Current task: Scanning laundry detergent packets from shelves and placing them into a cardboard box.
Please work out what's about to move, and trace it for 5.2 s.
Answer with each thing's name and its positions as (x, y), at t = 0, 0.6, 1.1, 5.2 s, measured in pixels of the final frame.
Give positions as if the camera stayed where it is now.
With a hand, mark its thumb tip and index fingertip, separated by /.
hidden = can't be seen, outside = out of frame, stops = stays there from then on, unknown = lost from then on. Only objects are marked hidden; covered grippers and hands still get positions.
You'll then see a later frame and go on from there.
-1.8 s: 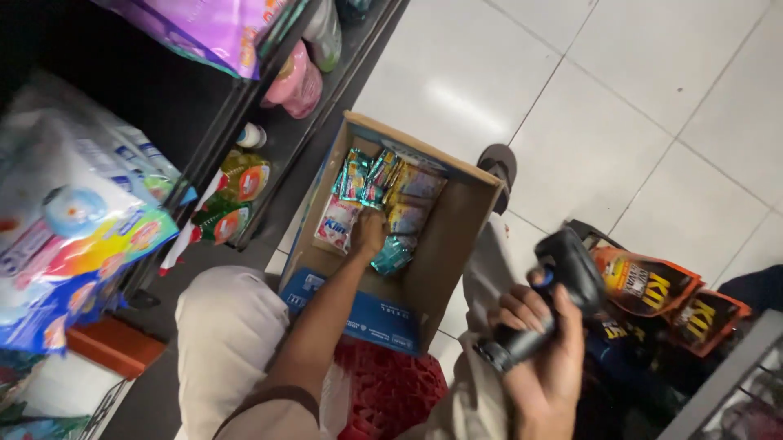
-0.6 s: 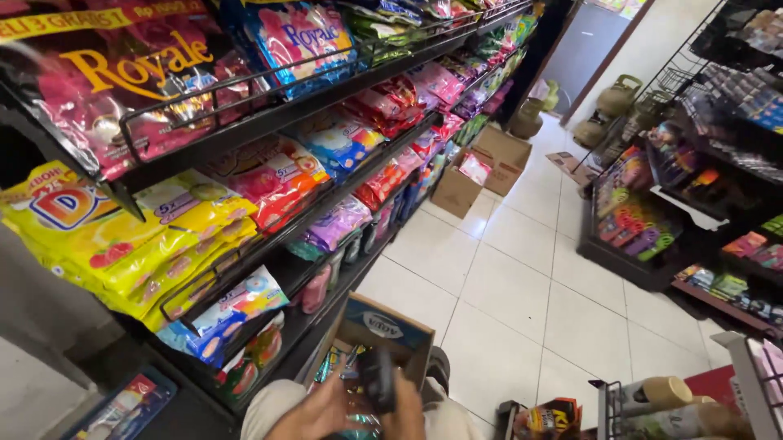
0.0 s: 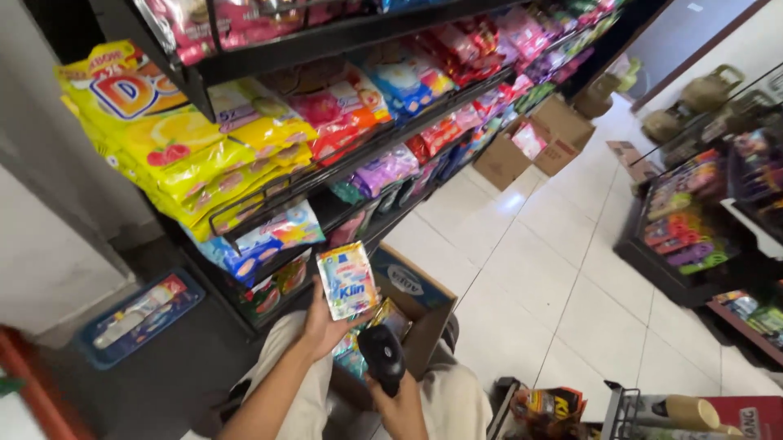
yellow and white So Klin detergent sachet: (347, 280) (352, 282) (363, 290) outside
left hand: (316, 273)/(361, 274) (342, 290)/(347, 278) (353, 295)/(357, 289) outside

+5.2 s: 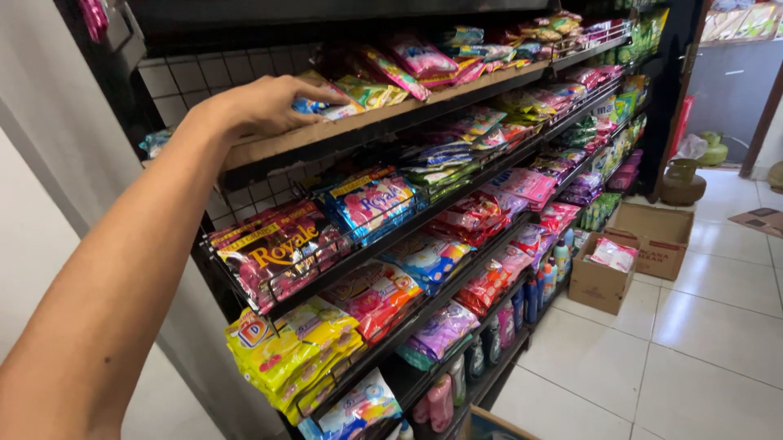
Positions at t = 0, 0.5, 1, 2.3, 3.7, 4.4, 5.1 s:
left hand: (325, 126)/(347, 99) (330, 115)/(352, 107) (440, 234)/(446, 193) outside outside outside outside

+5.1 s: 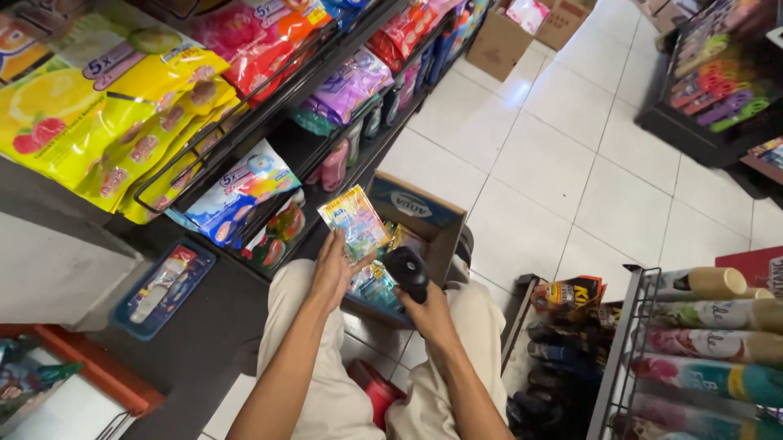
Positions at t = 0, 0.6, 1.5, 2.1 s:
black handheld barcode scanner: (406, 271) (406, 274) (408, 279) (440, 260)
yellow and white So Klin detergent sachet: (355, 222) (364, 217) (374, 223) (356, 222)
left hand: (339, 230)/(353, 221) (372, 249)/(362, 220) (378, 258)/(375, 227) (363, 233)/(367, 227)
right hand: (399, 290)/(406, 288) (395, 295)/(401, 295) (397, 300)/(402, 306) (422, 269)/(424, 278)

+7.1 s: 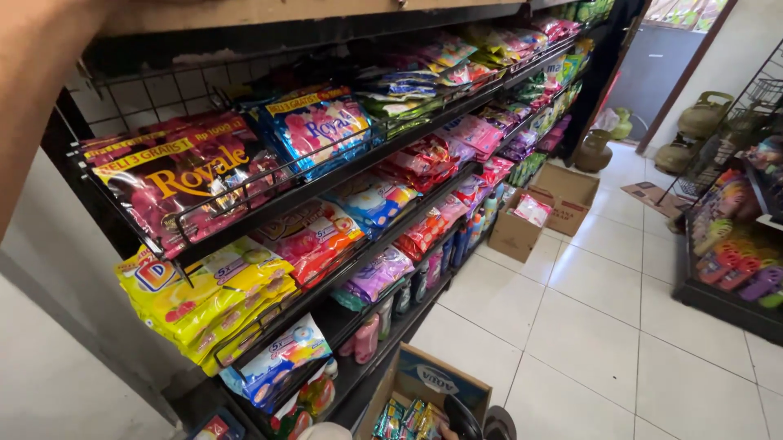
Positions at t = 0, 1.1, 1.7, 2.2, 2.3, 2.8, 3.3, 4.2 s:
black handheld barcode scanner: hidden (492, 435) outside outside outside outside (436, 436) (441, 439)
yellow and white So Klin detergent sachet: hidden hidden (459, 424) (459, 424) (451, 427) (434, 421) (387, 439) (374, 383)

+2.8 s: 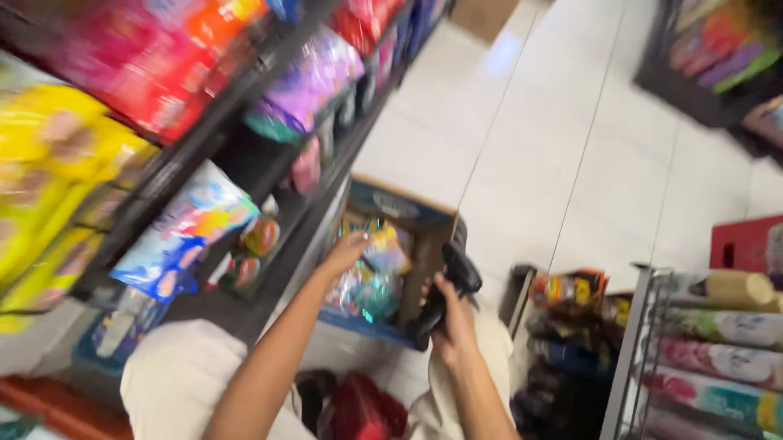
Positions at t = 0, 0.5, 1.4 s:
black handheld barcode scanner: (453, 281) (391, 291) (397, 290)
yellow and white So Klin detergent sachet: (384, 248) (325, 312) (297, 243)
left hand: (372, 237)/(373, 239) (310, 266)/(319, 268) (319, 284)/(322, 252)
right hand: (440, 278)/(437, 280) (369, 311)/(370, 301) (372, 309)/(376, 303)

